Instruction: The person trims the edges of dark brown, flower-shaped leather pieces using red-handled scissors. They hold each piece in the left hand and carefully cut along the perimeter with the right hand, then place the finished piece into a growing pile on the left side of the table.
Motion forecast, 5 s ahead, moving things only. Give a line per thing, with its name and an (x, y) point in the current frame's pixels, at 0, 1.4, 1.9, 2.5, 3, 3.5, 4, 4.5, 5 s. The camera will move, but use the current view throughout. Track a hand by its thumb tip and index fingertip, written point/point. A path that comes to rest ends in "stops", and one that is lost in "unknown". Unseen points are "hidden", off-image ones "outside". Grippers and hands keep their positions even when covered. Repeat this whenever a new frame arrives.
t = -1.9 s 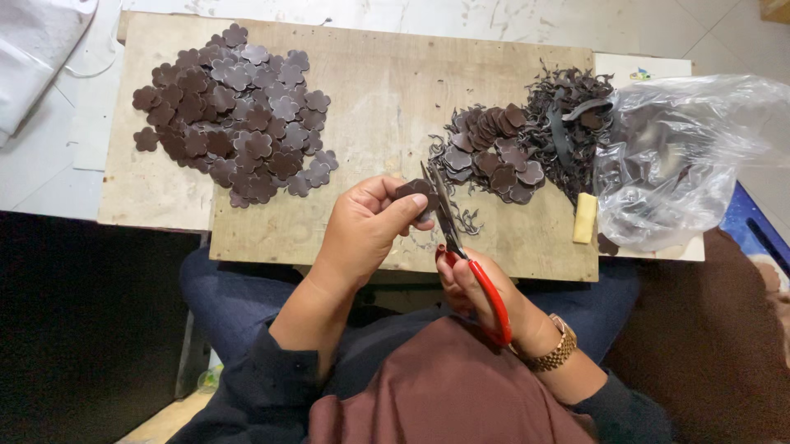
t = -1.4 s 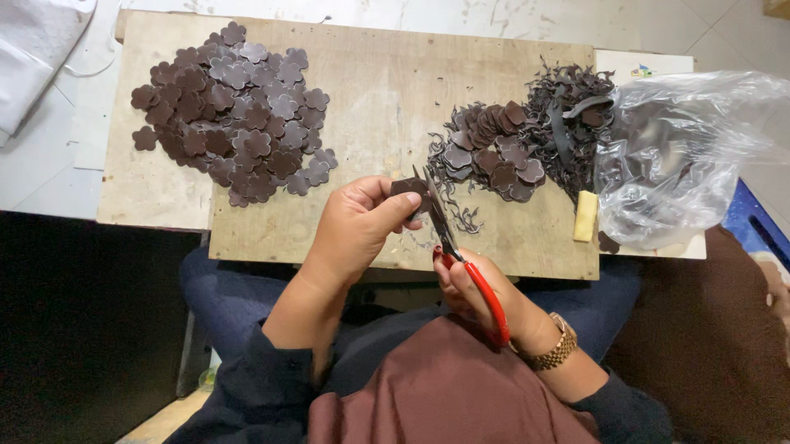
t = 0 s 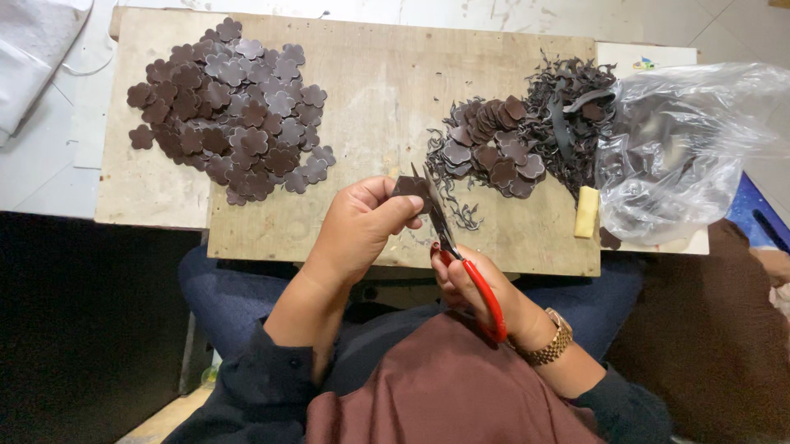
dark brown leather flower piece: (411, 195) (407, 201) (411, 202) (419, 206) (423, 208) (434, 213) (441, 211) (437, 206) (430, 205)
left hand: (414, 201)/(417, 203) (409, 209)/(412, 211) (416, 210)/(417, 214) (420, 209)/(419, 205) (425, 208)/(421, 202) (434, 212)/(435, 212) (438, 211)/(436, 213) (435, 206)/(435, 207) (429, 205)/(426, 206)
right hand: (451, 264)/(444, 282) (455, 267)/(446, 287) (455, 265)/(438, 281) (455, 268)/(438, 283) (459, 265)/(437, 280) (468, 270)/(428, 276) (468, 264)/(428, 265) (462, 251)/(444, 274) (460, 254)/(451, 276)

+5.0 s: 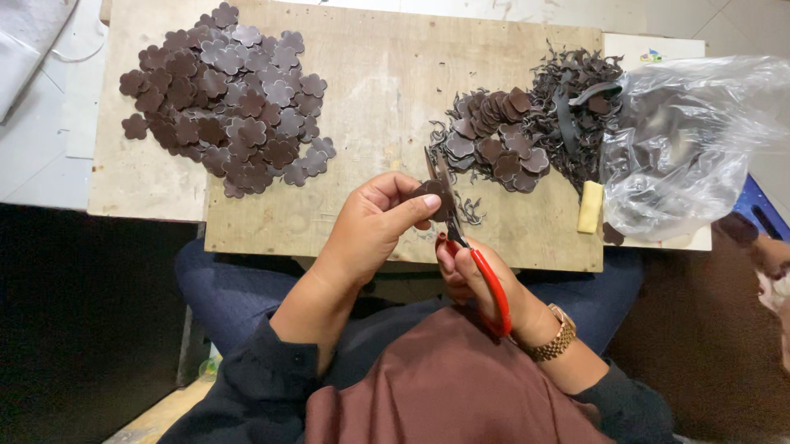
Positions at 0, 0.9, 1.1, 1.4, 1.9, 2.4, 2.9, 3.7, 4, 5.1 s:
dark brown leather flower piece: (432, 200) (427, 201) (425, 203) (421, 202) (414, 195) (412, 190) (423, 190) (422, 193) (419, 191) (414, 197)
left hand: (431, 200)/(428, 201) (428, 199)/(430, 200) (425, 200)/(427, 202) (418, 195)/(422, 199) (412, 188)/(414, 191) (409, 183)/(412, 183) (417, 194)/(419, 201) (417, 195)/(415, 205) (414, 192)/(409, 201) (412, 198)/(409, 201)

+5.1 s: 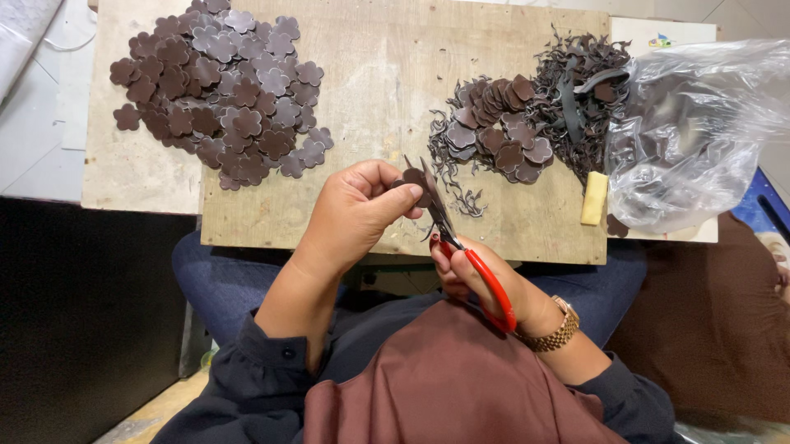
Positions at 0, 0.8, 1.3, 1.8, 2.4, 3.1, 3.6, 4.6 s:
dark brown leather flower piece: (415, 189) (414, 184) (419, 189) (424, 190) (426, 195) (442, 203) (436, 200) (425, 196)
left hand: (412, 190)/(409, 193) (405, 182)/(403, 182) (412, 188)/(409, 192) (422, 197)/(415, 191) (427, 199)/(421, 191) (443, 206)/(440, 206) (437, 205)/(436, 200) (424, 193)/(427, 196)
right hand: (452, 253)/(446, 272) (455, 251)/(453, 274) (454, 255)/(439, 270) (456, 253)/(442, 271) (459, 257)/(438, 271) (466, 244)/(441, 266) stops

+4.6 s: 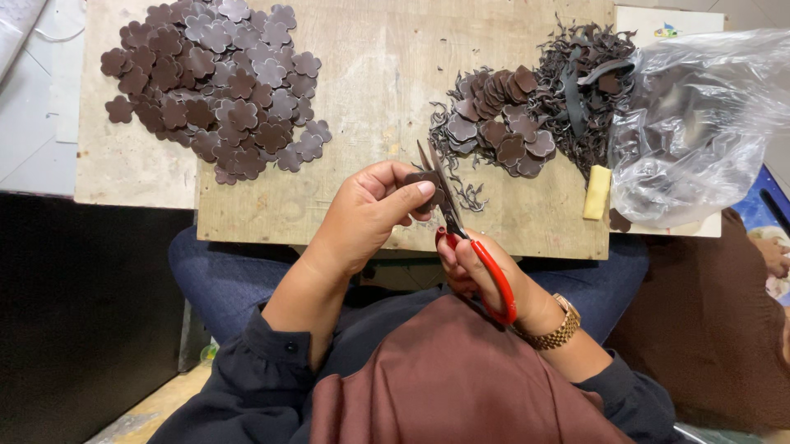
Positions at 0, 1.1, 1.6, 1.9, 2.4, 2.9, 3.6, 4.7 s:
dark brown leather flower piece: (425, 191) (409, 193) (406, 185) (405, 180) (412, 185) (414, 184) (407, 179) (410, 185)
left hand: (424, 188)/(426, 191) (419, 191)/(420, 191) (416, 187)/(415, 186) (413, 183)/(414, 180) (421, 191)/(425, 193) (424, 189)/(426, 193) (413, 183)/(419, 183) (414, 191)/(413, 198)

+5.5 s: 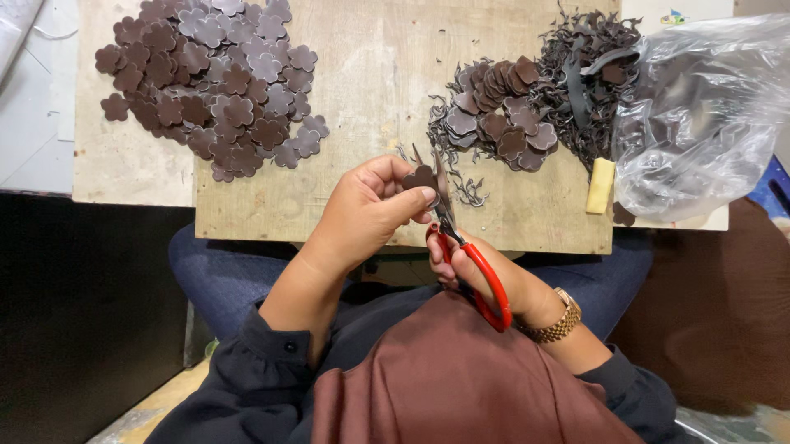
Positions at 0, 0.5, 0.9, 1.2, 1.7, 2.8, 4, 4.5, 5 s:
dark brown leather flower piece: (421, 186) (430, 189) (428, 186) (427, 188) (435, 198) (429, 187) (423, 185) (421, 182) (419, 177)
left hand: (426, 193)/(423, 188) (436, 193)/(433, 193) (431, 190)/(433, 188) (434, 191)/(436, 189) (439, 196)/(438, 200) (436, 189)/(428, 191) (424, 183)/(422, 193) (422, 179)/(421, 183) (416, 181)/(419, 174)
right hand: (456, 252)/(440, 265) (462, 250)/(420, 234) (465, 252)/(430, 253) (463, 248)/(435, 258) (468, 252)/(428, 251) (461, 237)/(452, 259) (455, 244)/(437, 256) (457, 235)/(443, 257) (451, 256)/(430, 258)

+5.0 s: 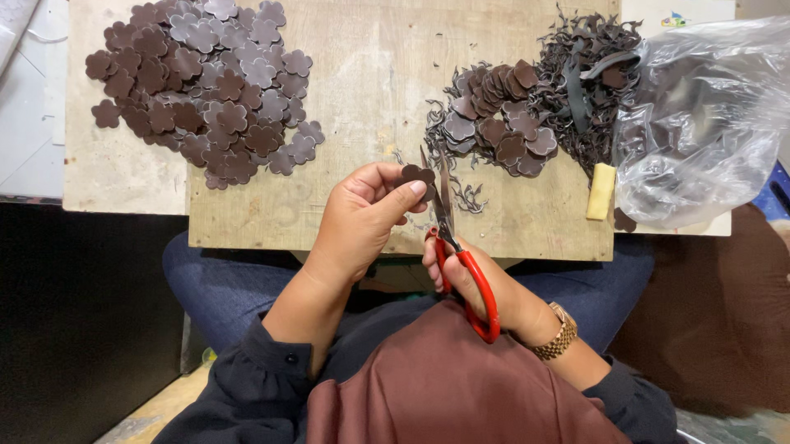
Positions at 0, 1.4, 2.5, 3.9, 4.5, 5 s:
red-handled scissors: (449, 239) (458, 238) (452, 248) (475, 247) (471, 243) (478, 240)
dark brown leather flower piece: (416, 184) (423, 197) (417, 203) (427, 196) (435, 194) (452, 200)
left hand: (414, 187)/(416, 180) (426, 200)/(430, 170) (421, 211)/(406, 167) (433, 206)/(416, 142) (439, 199)/(428, 187) (451, 199)/(444, 202)
right hand: (449, 265)/(428, 266) (463, 264)/(436, 269) (455, 278)/(442, 279) (477, 289)/(445, 258) (490, 280)/(442, 262) (489, 267)/(449, 267)

